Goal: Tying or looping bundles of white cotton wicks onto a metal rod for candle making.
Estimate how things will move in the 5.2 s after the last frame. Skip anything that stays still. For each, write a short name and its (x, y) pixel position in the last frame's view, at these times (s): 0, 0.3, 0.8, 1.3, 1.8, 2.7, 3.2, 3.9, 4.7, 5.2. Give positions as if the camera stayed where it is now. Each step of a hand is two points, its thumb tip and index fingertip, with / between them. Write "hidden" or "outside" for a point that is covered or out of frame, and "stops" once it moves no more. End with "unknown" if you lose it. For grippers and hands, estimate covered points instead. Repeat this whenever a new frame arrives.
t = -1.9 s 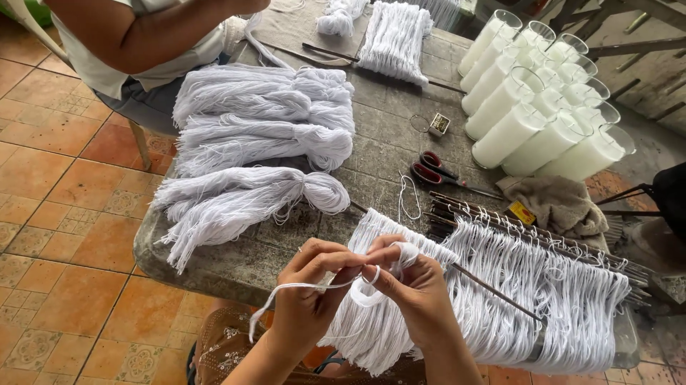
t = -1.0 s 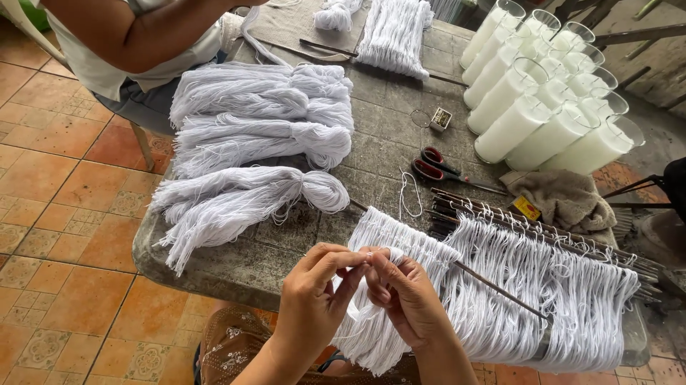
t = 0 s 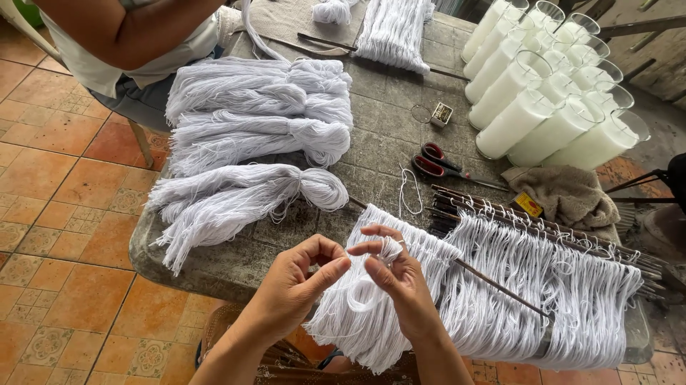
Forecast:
bunch of looped white wicks: (388, 251) (398, 252) (377, 261) (385, 264) (393, 257) (371, 182) (339, 181) (443, 331) (418, 226) (305, 244)
single white wick strand: (349, 255) (352, 266) (355, 259) (367, 253) hidden hidden hidden hidden hidden hidden
single white wick strand: hidden hidden hidden hidden hidden hidden hidden (316, 312) (323, 249) (289, 253)
left hand: (347, 263)/(344, 267) (346, 269)/(341, 275) (354, 262)/(347, 267) (361, 274)/(353, 270) (361, 279)/(349, 275) (304, 196)/(311, 186) (291, 187)/(299, 180) (295, 194)/(305, 179) (248, 242)/(251, 236) (280, 250)/(272, 252)
right hand: (367, 264)/(361, 236) (354, 269)/(359, 266) (364, 284)/(358, 281) (408, 245)/(370, 230) (422, 241)/(378, 226) (343, 197)/(342, 188) (322, 192)/(320, 190) (394, 342)/(393, 334) (390, 240)/(399, 226) (287, 259)/(286, 248)

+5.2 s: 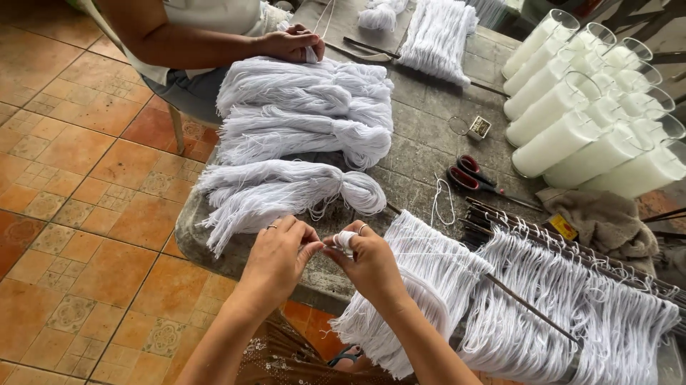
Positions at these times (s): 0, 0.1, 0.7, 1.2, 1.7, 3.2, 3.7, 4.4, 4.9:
bunch of looped white wicks: (346, 241) (354, 240) (520, 223) (449, 241) (448, 267) (431, 253) (440, 250) (414, 262) (424, 255)
single white wick strand: (330, 247) (336, 247) (404, 230) (397, 240) (366, 291) (403, 257) (406, 250) hidden hidden
left hand: (323, 243)/(314, 244) (329, 243)/(322, 246) (342, 250)/(353, 263) (387, 245)/(387, 240) (393, 286)/(395, 286) (393, 249)/(393, 257) (399, 257)/(394, 267) (405, 256)/(398, 245) (397, 266)/(387, 268)
right hand: (328, 253)/(327, 242) (334, 250)/(333, 246) (483, 212)/(491, 218) (426, 246)/(412, 236) (400, 281)/(395, 283) (418, 258)/(408, 262) (420, 261)/(402, 261) (427, 245)/(409, 243) (452, 239)/(404, 224)

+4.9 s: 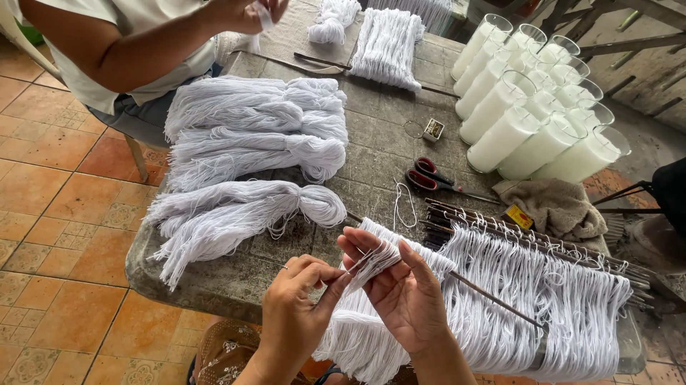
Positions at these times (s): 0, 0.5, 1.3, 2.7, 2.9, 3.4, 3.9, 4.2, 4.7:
bunch of looped white wicks: (375, 262) (455, 221) (347, 193) (431, 288) (427, 229) (430, 227) (296, 261) (329, 258) (374, 258)
single white wick strand: hidden hidden hidden hidden (380, 232) (329, 259) (282, 271) (309, 259) hidden
left hand: (349, 277)/(340, 280) (300, 229)/(309, 224) (303, 207)/(304, 189) (323, 222)/(344, 213) (349, 259)/(364, 235) (249, 257)/(253, 251) (278, 269)/(271, 267) (276, 256)/(285, 244) (349, 280)/(357, 247)
right hand: (400, 244)/(356, 234) (466, 211)/(444, 201) (329, 204)/(332, 203) (379, 306)/(400, 298) (399, 235)/(401, 232) (407, 231)/(413, 228) (274, 282)/(278, 269) (301, 267)/(305, 275) (338, 264)/(340, 248)

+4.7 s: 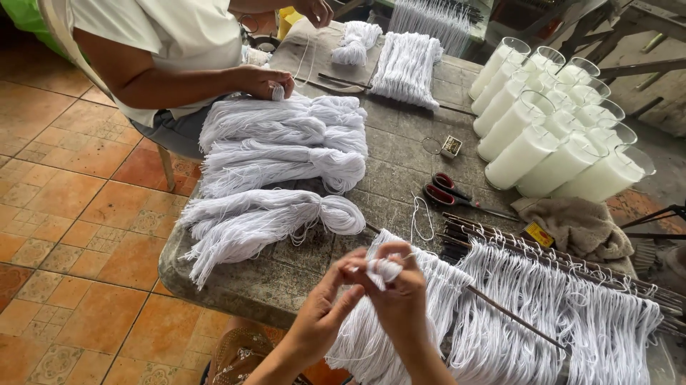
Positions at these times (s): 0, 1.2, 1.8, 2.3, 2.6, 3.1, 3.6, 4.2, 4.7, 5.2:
bunch of looped white wicks: (386, 269) (465, 268) (355, 254) (405, 279) (421, 273) (418, 276) (404, 275) (413, 280) (413, 273) (407, 278)
single white wick strand: hidden (363, 258) (325, 273) (300, 329) (311, 330) (394, 280) (387, 282) (377, 277) (381, 277) hidden
left hand: (362, 289)/(370, 258) (294, 252)/(298, 249) (331, 288)/(335, 295) (363, 292)/(368, 283) (416, 358)/(402, 355) (387, 279)/(394, 274) (381, 281)/(379, 289) (359, 265)/(364, 277) (377, 283)/(368, 285) (382, 286)/(375, 280)
right hand: (352, 274)/(354, 259) (444, 269)/(447, 264) (320, 267)/(315, 262) (373, 292)/(371, 288) (389, 280)/(392, 277) (398, 287)/(395, 284) (390, 277)/(399, 290) (393, 282)/(388, 287) (385, 283)/(385, 287) (428, 269)/(381, 250)

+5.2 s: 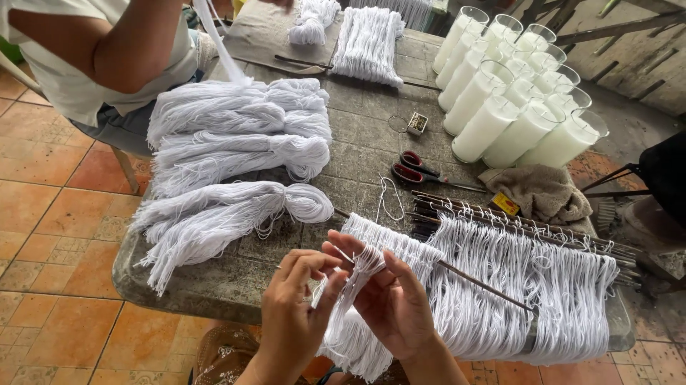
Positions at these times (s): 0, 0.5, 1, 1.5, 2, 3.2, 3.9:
bunch of looped white wicks: (368, 263) (363, 263) (406, 188) (321, 187) (317, 187) (334, 210) (393, 209)
single white wick strand: hidden hidden hidden hidden hidden (292, 210) (313, 246)
left hand: (343, 274)/(337, 268) (332, 278)/(316, 246) (276, 194)/(278, 190) (281, 201)/(284, 196) (285, 203)/(286, 190) (266, 199)/(275, 186) (284, 255)/(299, 236)
right hand: (387, 252)/(341, 237) (385, 249)/(342, 234) (383, 206)/(383, 211) (307, 199)/(308, 198) (304, 200)/(305, 196) (310, 223)/(311, 222) (369, 223)/(373, 209)

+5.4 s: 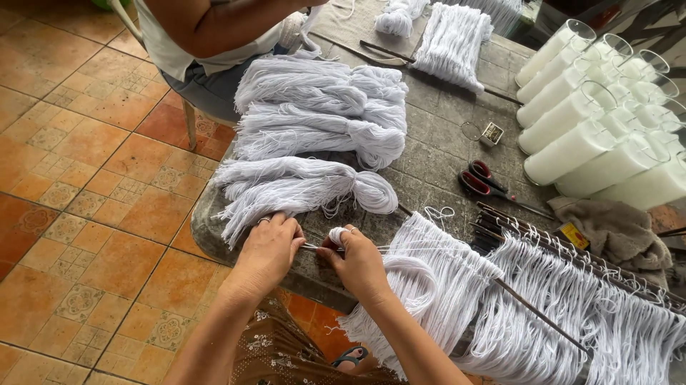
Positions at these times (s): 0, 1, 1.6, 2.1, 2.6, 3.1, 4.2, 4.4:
bunch of looped white wicks: (339, 235) (566, 247) (440, 244) (457, 264) (468, 253) (466, 254) (430, 250) (414, 255)
single white wick strand: (313, 247) (439, 228) (405, 259) (359, 308) (450, 259) (436, 261) (414, 258) (399, 255)
left hand: (304, 241)/(296, 240) (342, 232)/(356, 240) (403, 282)/(403, 287) (426, 277)/(433, 265) (427, 289)/(423, 290) (440, 277)/(430, 261) (406, 268)/(407, 267) (396, 270)/(395, 269)
right hand: (318, 250)/(325, 249) (538, 237)/(546, 243) (403, 260)/(403, 249) (434, 277)/(430, 268) (451, 257)/(442, 254) (433, 261)/(441, 257) (421, 256)/(411, 255) (400, 259)/(404, 266)

